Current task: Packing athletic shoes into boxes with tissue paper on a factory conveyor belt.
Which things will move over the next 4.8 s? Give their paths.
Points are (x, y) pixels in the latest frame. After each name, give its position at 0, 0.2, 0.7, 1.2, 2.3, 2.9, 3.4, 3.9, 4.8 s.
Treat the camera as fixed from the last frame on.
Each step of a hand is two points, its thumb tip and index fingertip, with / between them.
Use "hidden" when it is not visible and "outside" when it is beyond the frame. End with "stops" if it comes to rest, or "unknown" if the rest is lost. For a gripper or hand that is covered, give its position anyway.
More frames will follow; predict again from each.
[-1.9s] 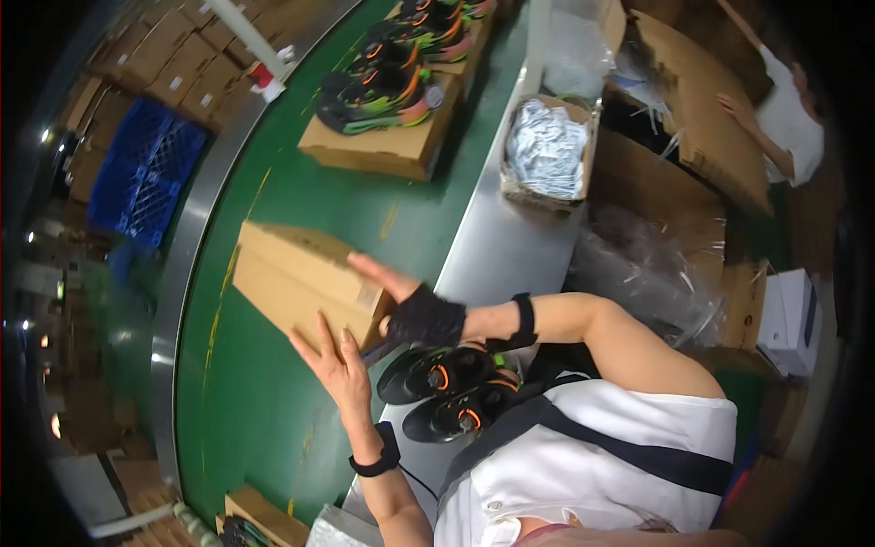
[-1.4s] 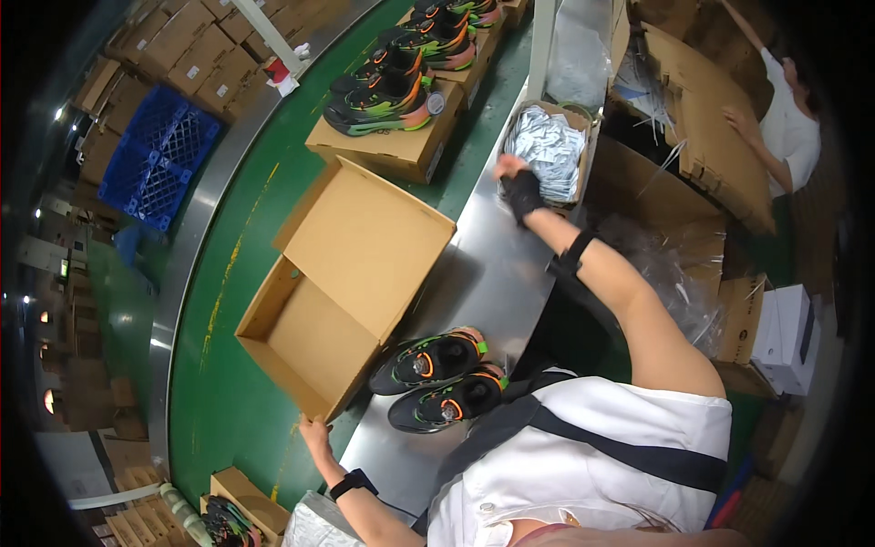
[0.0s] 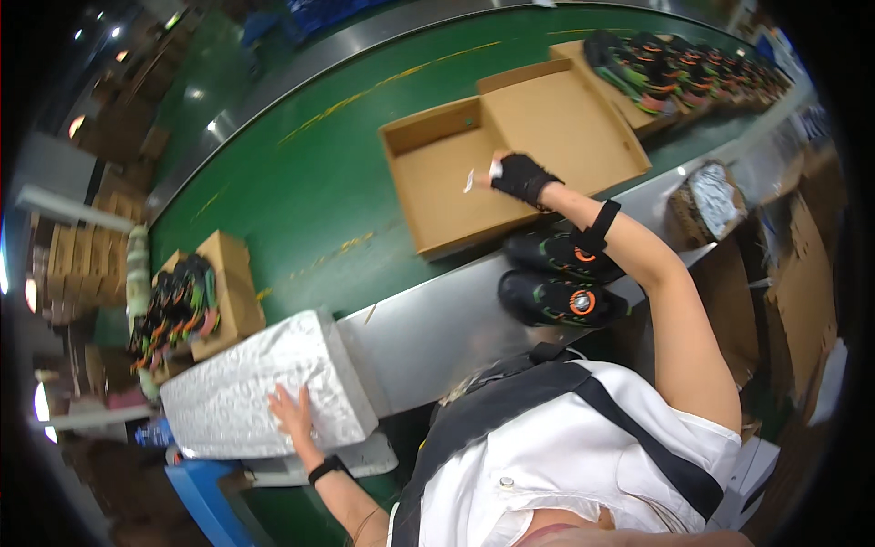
brown 361 kids shoebox: (506, 153) (483, 163) (473, 132) (473, 132) (473, 132) (473, 132) (473, 132) (473, 132) (394, 197)
black, green and orange sneaker: (561, 299) (561, 299) (561, 299) (561, 299) (449, 213) (449, 234) hidden hidden hidden
black, green and orange sneaker: (561, 254) (561, 254) (561, 254) (561, 254) (561, 254) (561, 254) (563, 254) (383, 253) hidden
white patterned tissue sheet: (260, 390) (258, 397) (337, 238) (478, 135) (457, 150) (455, 146) (442, 147) (442, 147) hidden
small white desiccant packet: (470, 179) (418, 231) hidden hidden hidden hidden hidden hidden hidden
left hand: (307, 392)/(276, 389) (259, 403)/(258, 406) (342, 210)/(335, 200) (430, 248)/(395, 226) (353, 257)/(352, 251) (419, 196)/(412, 186) (496, 235)/(476, 202) (403, 270)/(379, 261) (363, 254)/(374, 261)
right hand: (481, 190)/(497, 183) (460, 263)/(461, 252) (430, 260)/(411, 229) (603, 83)/(605, 91) (512, 240)/(515, 251) (476, 220)/(473, 199) (577, 284)/(583, 275) (476, 250)/(469, 231) (484, 220)/(457, 207)

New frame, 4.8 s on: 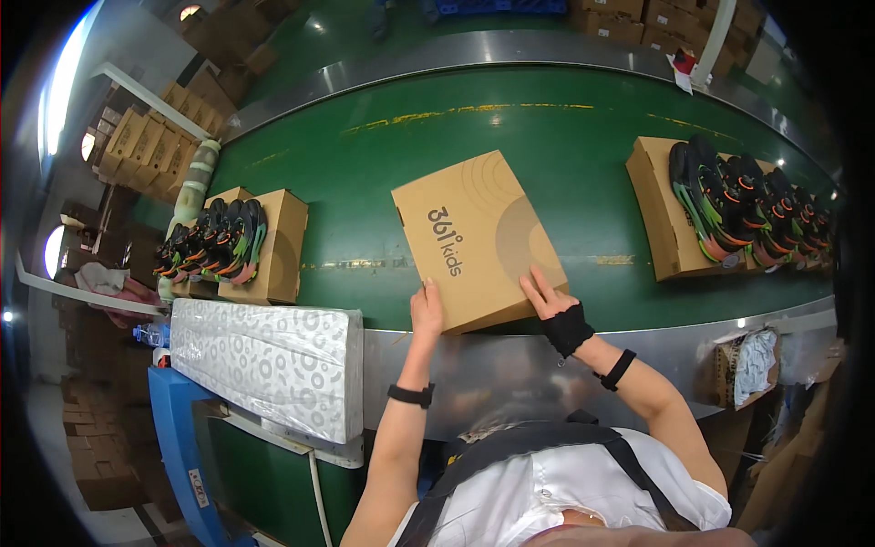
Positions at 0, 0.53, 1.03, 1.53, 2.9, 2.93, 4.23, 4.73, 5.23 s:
brown 361 kids shoebox: (479, 243) (504, 235) (498, 232) (472, 277) hidden hidden hidden hidden hidden
brown 361 kids shoebox: (677, 212) (677, 212) (677, 212) (677, 212) (692, 235) (688, 233) (599, 251) (595, 252) (603, 260)
black, green and orange sneaker: (738, 196) (738, 196) (738, 196) (738, 196) (592, 366) (590, 367) (551, 361) stops
white patterned tissue sheet: (262, 366) (262, 366) (262, 366) (262, 366) (262, 366) (262, 366) (267, 369) (260, 374) (450, 346)
left hand: (425, 276)/(433, 283) (439, 285)/(450, 287) (461, 276)/(469, 267) (380, 347)/(409, 317) (602, 333)/(590, 320) (606, 331)/(593, 314) (321, 364)/(294, 360) (265, 360)/(270, 363) (507, 274)/(498, 274)
right hand: (550, 299)/(532, 277) (536, 299)/(526, 290) (556, 244)/(564, 222) (672, 245)/(673, 226) (644, 306)/(643, 280) (652, 298)/(652, 271) (577, 327)/(563, 311) (570, 318)/(559, 307) (526, 339)/(520, 288)

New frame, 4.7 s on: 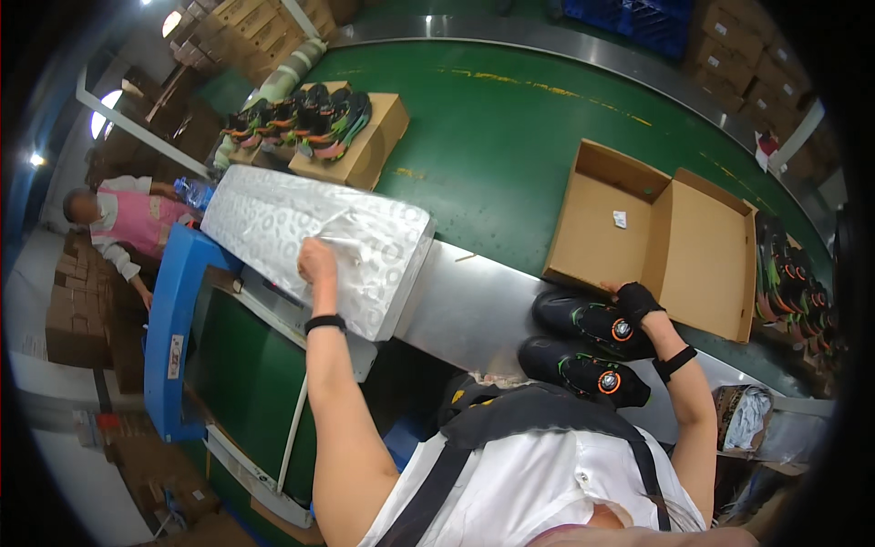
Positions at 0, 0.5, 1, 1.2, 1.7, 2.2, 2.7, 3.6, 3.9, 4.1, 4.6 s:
brown 361 kids shoebox: (654, 243) (676, 222) (676, 222) (676, 222) (676, 222) (676, 222) (676, 222) (676, 222) (651, 204) (641, 192) (575, 182)
black, green and orange sneaker: (584, 373) (584, 373) (584, 373) (584, 373) (575, 371) (611, 217) (569, 259) hidden hidden hidden hidden
black, green and orange sneaker: (595, 323) (595, 323) (595, 323) (595, 323) (595, 323) (595, 323) (595, 323) (585, 243) (585, 205) (583, 209) hidden
white patterned tissue sheet: (312, 246) (584, 212) (679, 233) (685, 239) (673, 242) (685, 231) (647, 205) (636, 211) (636, 211) (636, 211) hidden
left hand: (317, 240)/(319, 246) (611, 199)/(601, 200) (575, 244)/(567, 208) (529, 219)/(504, 214) (542, 214)/(536, 213) (537, 201)/(532, 201) (588, 243)/(582, 230) (575, 232)/(582, 238) (572, 195)/(569, 215) (561, 196)/(558, 210) (515, 222)/(513, 231)
right hand: (613, 299)/(605, 287) (589, 282)/(595, 239) (761, 316)/(761, 308) (756, 342)/(758, 348) (609, 403)/(611, 399) (612, 247)/(616, 260) (619, 244)/(640, 226) (634, 305)/(621, 309) (627, 284)/(621, 285) (614, 283)/(625, 278) (608, 280)/(595, 254)

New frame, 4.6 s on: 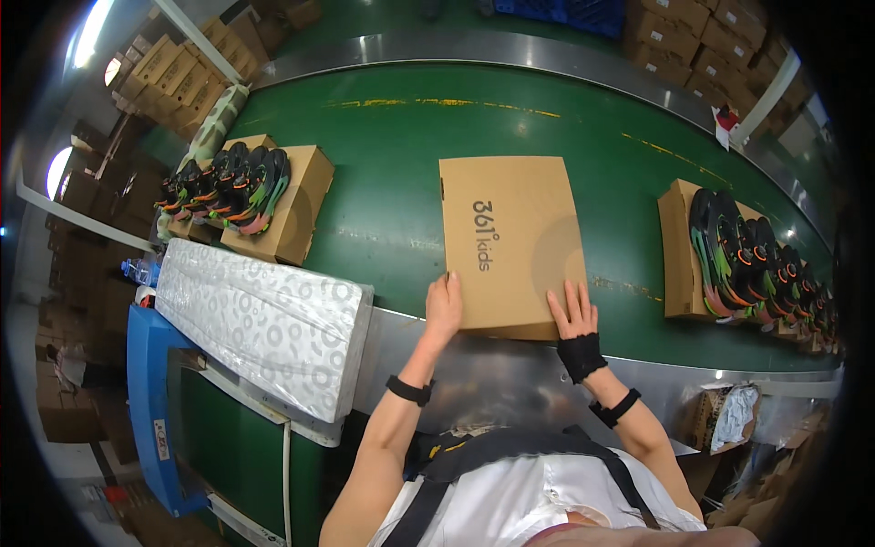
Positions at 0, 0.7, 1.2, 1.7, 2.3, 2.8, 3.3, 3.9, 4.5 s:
brown 361 kids shoebox: (511, 246) (443, 272) hidden hidden hidden hidden hidden hidden hidden
brown 361 kids shoebox: (697, 257) (697, 257) (697, 257) (697, 257) (697, 257) (724, 285) (687, 294) (636, 320) (636, 320)
black, green and orange sneaker: (720, 257) (720, 257) (705, 247) (708, 288) (527, 410) stops
black, green and orange sneaker: (746, 254) (746, 254) (738, 235) (740, 266) (550, 356) (538, 359) stops
small white desiccant packet: hidden hidden hidden hidden hidden hidden hidden (766, 365) (528, 301)
left hand: (453, 275)/(454, 281) (339, 341)/(365, 319) (252, 413)/(266, 405) (335, 346)/(348, 330) (596, 350)/(587, 322) (637, 338)/(637, 303) (556, 315)/(540, 306) (320, 313)/(325, 314) (286, 335)/(273, 333)
right hand: (567, 319)/(549, 294) (601, 326)/(606, 300) (714, 298)/(728, 275) (732, 299)/(740, 292) (596, 357)/(599, 346) (671, 298)/(681, 281) (721, 390)/(724, 390) (764, 373)/(759, 367) (542, 314)/(546, 310)

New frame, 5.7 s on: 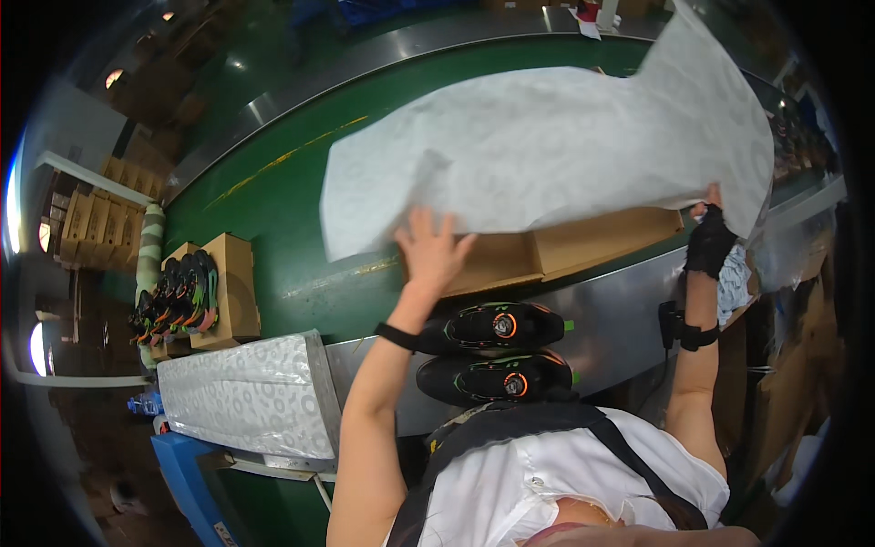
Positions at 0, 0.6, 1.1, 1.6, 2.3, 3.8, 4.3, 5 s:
black, green and orange sneaker: (495, 379) (495, 379) (493, 373) (503, 131) (493, 174) (437, 280) hidden hidden
white patterned tissue sheet: (547, 150) (580, 158) (536, 178) (432, 193) (419, 198) (427, 173) (459, 198) (391, 202)
left hand: (471, 236)/(449, 211) (386, 194)/(396, 213) (398, 261)/(398, 255) (383, 281)/(387, 278) (379, 237)/(396, 254) (439, 255)/(401, 224) (420, 258)/(399, 225) (488, 338)/(473, 307)
right hand: (711, 187)/(711, 187) (719, 214)/(708, 218) (548, 394)/(552, 387) (561, 189)/(556, 216) (601, 252)/(574, 255) (512, 150)/(520, 155) (571, 264)/(577, 268) (561, 227)/(566, 231)

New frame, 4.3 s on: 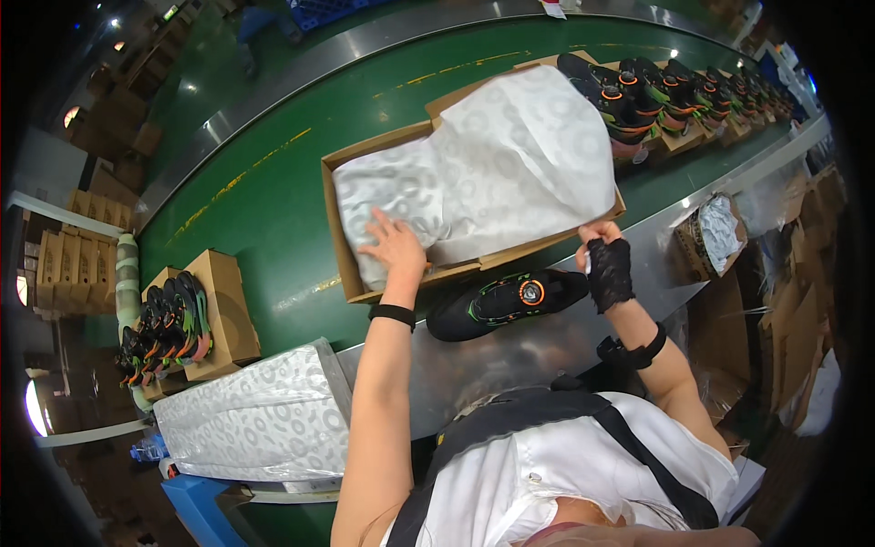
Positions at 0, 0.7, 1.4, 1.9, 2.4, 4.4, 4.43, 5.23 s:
brown 361 kids shoebox: (465, 198) (465, 198) (449, 166) (420, 197) (430, 197) hidden hidden hidden
brown 361 kids shoebox: (608, 130) (608, 130) (608, 130) (608, 130) (608, 130) (621, 131) (624, 130) (604, 164)
black, green and orange sneaker: (507, 304) (494, 301) (434, 213) hidden hidden hidden hidden hidden
white patterned tissue sheet: (479, 171) (413, 179) (413, 179) hidden hidden hidden hidden hidden
left hand: (424, 246)/(398, 215) (510, 315)/(492, 286) (411, 203)/(419, 216) (358, 244)/(370, 249) (365, 239)/(385, 233) (554, 219)/(525, 188) (561, 219)/(535, 184) (434, 249)/(411, 240)
right hand: (585, 227)/(590, 230) (563, 195)/(568, 200) (535, 253)/(550, 228) (445, 288)/(431, 270) (499, 229)/(513, 228) (569, 223)/(576, 174) (575, 225)/(586, 177) (661, 174)/(652, 156)

